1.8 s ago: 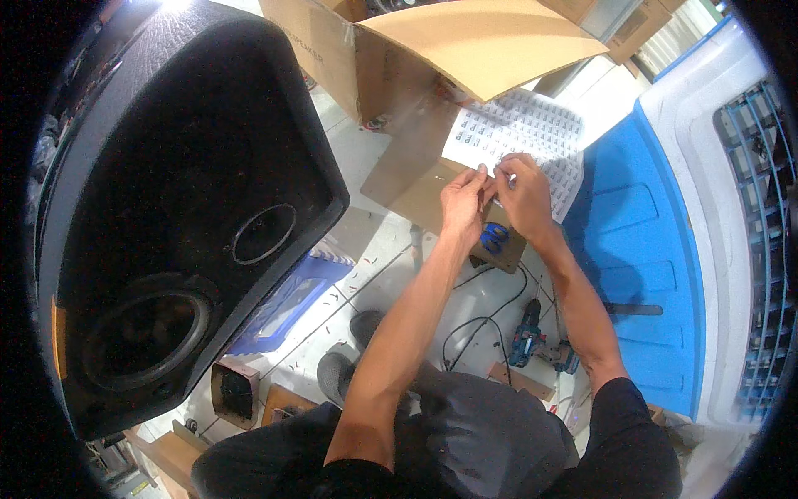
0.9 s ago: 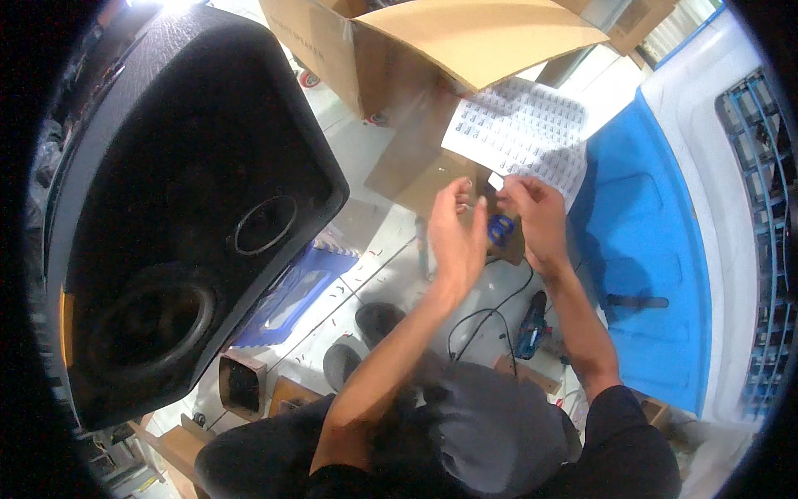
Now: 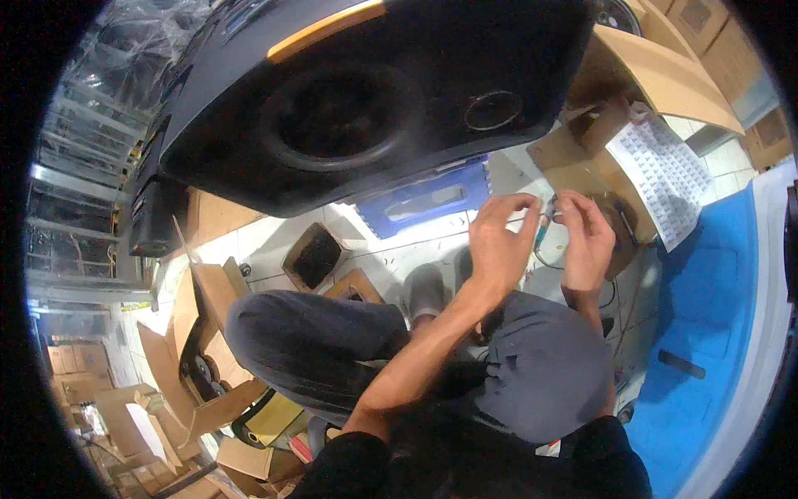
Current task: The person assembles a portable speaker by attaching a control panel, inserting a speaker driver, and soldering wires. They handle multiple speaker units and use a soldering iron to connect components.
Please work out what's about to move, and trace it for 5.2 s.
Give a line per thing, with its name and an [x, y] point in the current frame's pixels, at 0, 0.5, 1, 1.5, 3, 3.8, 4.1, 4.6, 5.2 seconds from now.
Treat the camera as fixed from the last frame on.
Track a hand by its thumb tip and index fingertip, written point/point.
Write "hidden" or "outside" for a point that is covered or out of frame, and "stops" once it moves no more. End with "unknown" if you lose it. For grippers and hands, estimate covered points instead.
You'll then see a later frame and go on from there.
small white label sticker: [549, 208] [427, 201] [403, 189] [386, 169] [389, 166] [384, 173] [388, 166] [368, 170] hidden
left hand: [532, 206]/[527, 200] [415, 206]/[420, 204] [382, 198]/[382, 198] [379, 181]/[366, 180] [379, 173]/[368, 183] [379, 183]/[366, 190] [374, 176]/[362, 183] [312, 258]/[298, 252] [327, 354]/[321, 316]
right hand: [564, 202]/[561, 194] [448, 203]/[446, 197] [418, 192]/[422, 189] [402, 173]/[400, 165] [398, 170]/[406, 163] [401, 175]/[418, 175] [407, 170]/[419, 165] [527, 130]/[530, 115] outside

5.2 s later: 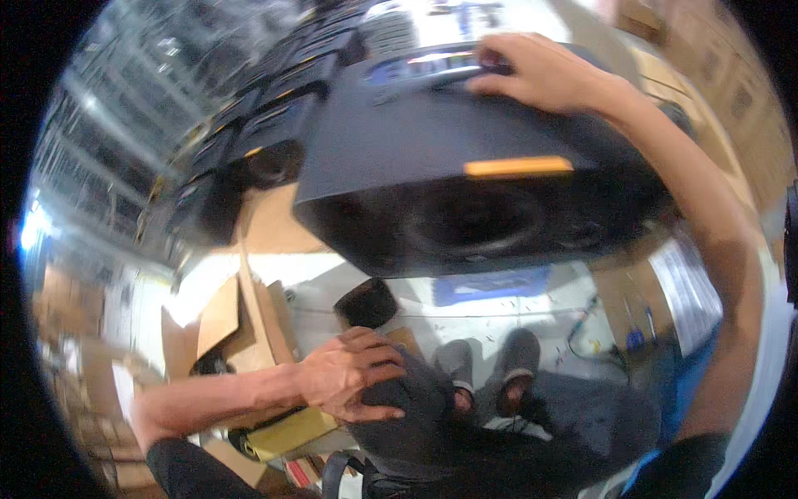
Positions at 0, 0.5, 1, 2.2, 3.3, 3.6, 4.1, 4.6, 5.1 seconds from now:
left hand: [395, 408]/[397, 375] [403, 381]/[411, 361] [519, 457]/[486, 448] unknown
right hand: [472, 89]/[488, 62] [484, 121]/[498, 89] [523, 169]/[515, 128] [686, 221]/[696, 220] [678, 216]/[689, 221] [687, 222]/[697, 228] [679, 233]/[688, 235] [684, 243]/[695, 245] [679, 247]/[691, 253]

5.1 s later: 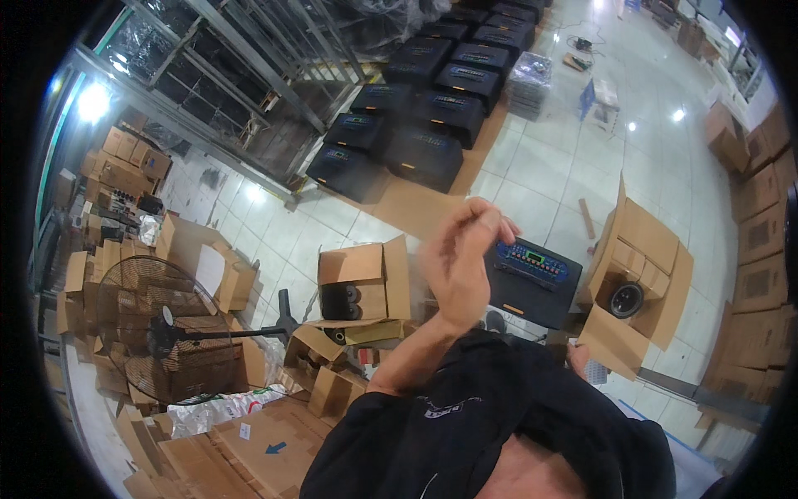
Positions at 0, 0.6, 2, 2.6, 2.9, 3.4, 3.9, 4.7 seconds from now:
black portable speaker with blue panel: [529, 282] [529, 282] [529, 282] [529, 282] [529, 282] [522, 282] [522, 264] [532, 174]
left hand: [482, 219]/[500, 221] [473, 204]/[486, 194] [450, 334]/[434, 316] [445, 279]/[439, 268] [431, 260]/[430, 251] [428, 267]/[426, 258] [400, 254]/[394, 255] [391, 153]/[388, 155]
right hand: [568, 343]/[574, 349] [566, 344]/[573, 350] [546, 328]/[552, 330] [513, 302]/[525, 290] [511, 309]/[524, 297] [519, 304]/[523, 307] [513, 289]/[527, 293] [538, 205]/[548, 222]

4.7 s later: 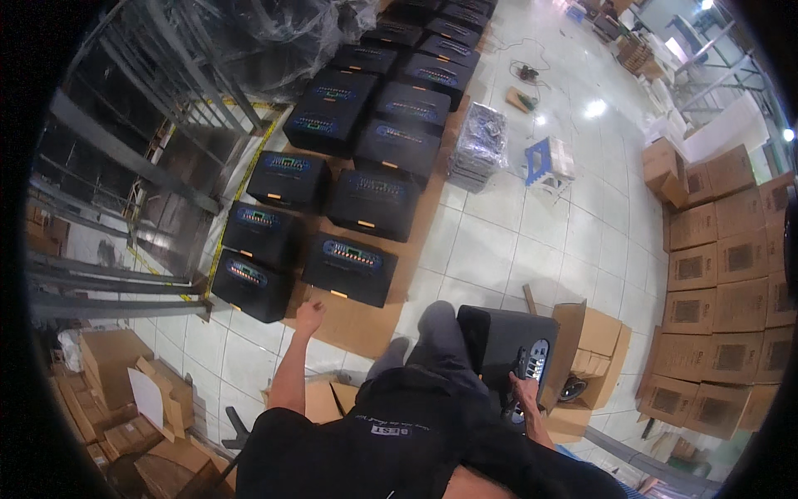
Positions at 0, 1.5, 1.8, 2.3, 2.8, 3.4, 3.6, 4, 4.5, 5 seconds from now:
black portable speaker with blue panel: [509, 356] [558, 216] [570, 209] [588, 223] [579, 204] [572, 200] [570, 203] [562, 188] [549, 161] [500, 143]
black portable speaker with blue panel: [372, 203] [372, 203] [372, 203] [372, 203] [386, 194] [391, 187] [392, 187] [383, 191] [395, 280] [462, 321]
left hand: [325, 307]/[319, 303] [415, 145]/[409, 149] [411, 159]/[411, 167] [393, 162]/[394, 174] [388, 158]/[387, 173] [391, 157]/[392, 157] [389, 153]/[390, 154] [386, 143]/[384, 147] [401, 219]/[406, 231] [463, 294]/[473, 301]
right hand: [510, 375]/[517, 384] [561, 252]/[568, 272] [579, 240]/[589, 258] [616, 247]/[617, 255] [609, 226]/[610, 235] [600, 223]/[604, 233] [595, 227]/[599, 240] [579, 210]/[585, 219] [564, 178]/[577, 184] [519, 147]/[531, 147]

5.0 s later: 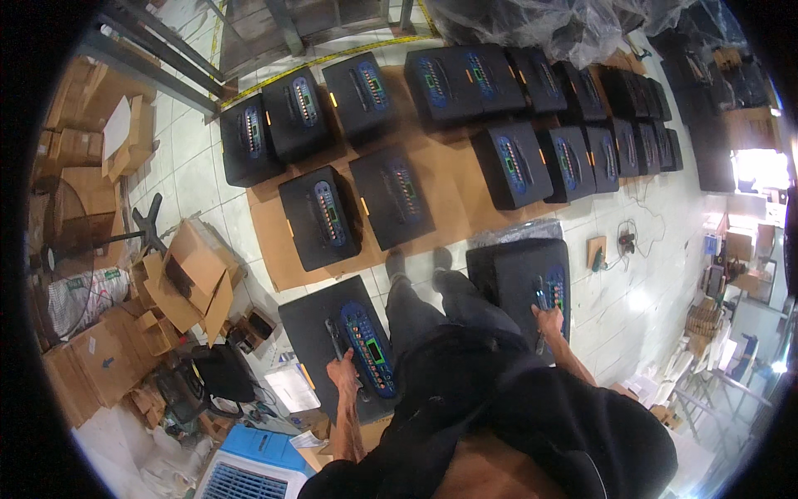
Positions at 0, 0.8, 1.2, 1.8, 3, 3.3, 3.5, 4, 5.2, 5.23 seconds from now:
black portable speaker with blue panel: [524, 289] [478, 187] [460, 180] [454, 181] [455, 182] [455, 182] [455, 182] [455, 182] hidden hidden
black portable speaker with blue panel: [343, 347] [350, 371] [358, 402] [360, 404] [326, 422] [300, 419] [294, 419] [289, 412] stops
left hand: [350, 349]/[350, 362] [368, 397]/[373, 401] [380, 426]/[388, 433] [382, 429]/[389, 437] [339, 413]/[340, 414] [318, 413]/[322, 417] [307, 412]/[313, 414] [302, 403]/[304, 403] [292, 391]/[301, 392] [293, 391]/[301, 391]
right hand: [533, 308]/[540, 319] [474, 191]/[492, 196] [461, 180]/[473, 188] [461, 191]/[472, 193] [447, 204]/[452, 211] [343, 208]/[354, 209] [334, 228]/[348, 225] [443, 275]/[452, 284] [238, 242]/[245, 240] [235, 242]/[241, 239]

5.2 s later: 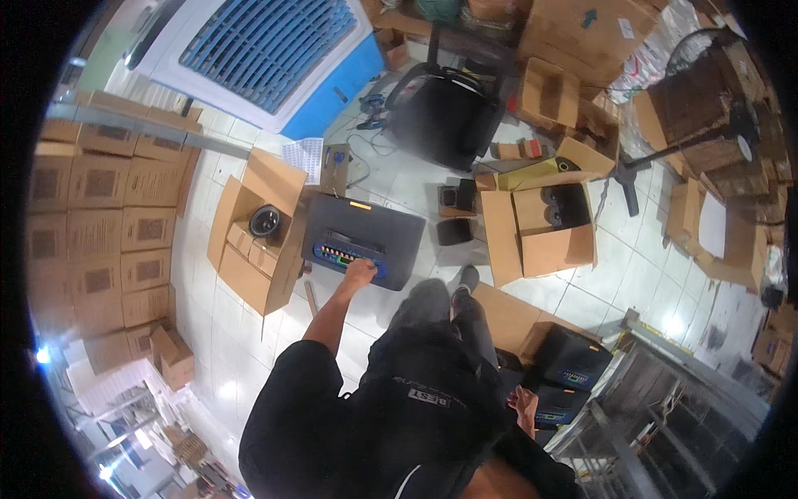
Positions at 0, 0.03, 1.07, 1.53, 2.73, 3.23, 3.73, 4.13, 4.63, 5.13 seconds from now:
left hand: [377, 269]/[370, 270] [376, 271]/[370, 272] [384, 255]/[389, 267] [385, 273]/[395, 276] [392, 174]/[402, 179] [389, 154]/[404, 156] [422, 103]/[440, 100] [474, 188]/[481, 181] [532, 246]/[541, 241] [555, 241]/[569, 235]
right hand: [518, 385]/[514, 389] [522, 381]/[518, 385] [508, 194]/[512, 196] [432, 95]/[439, 102] [358, 128]/[359, 119] [342, 126]/[337, 118] [352, 85]/[342, 78] [329, 135]/[328, 125] [323, 176]/[319, 177] [317, 195]/[314, 200]

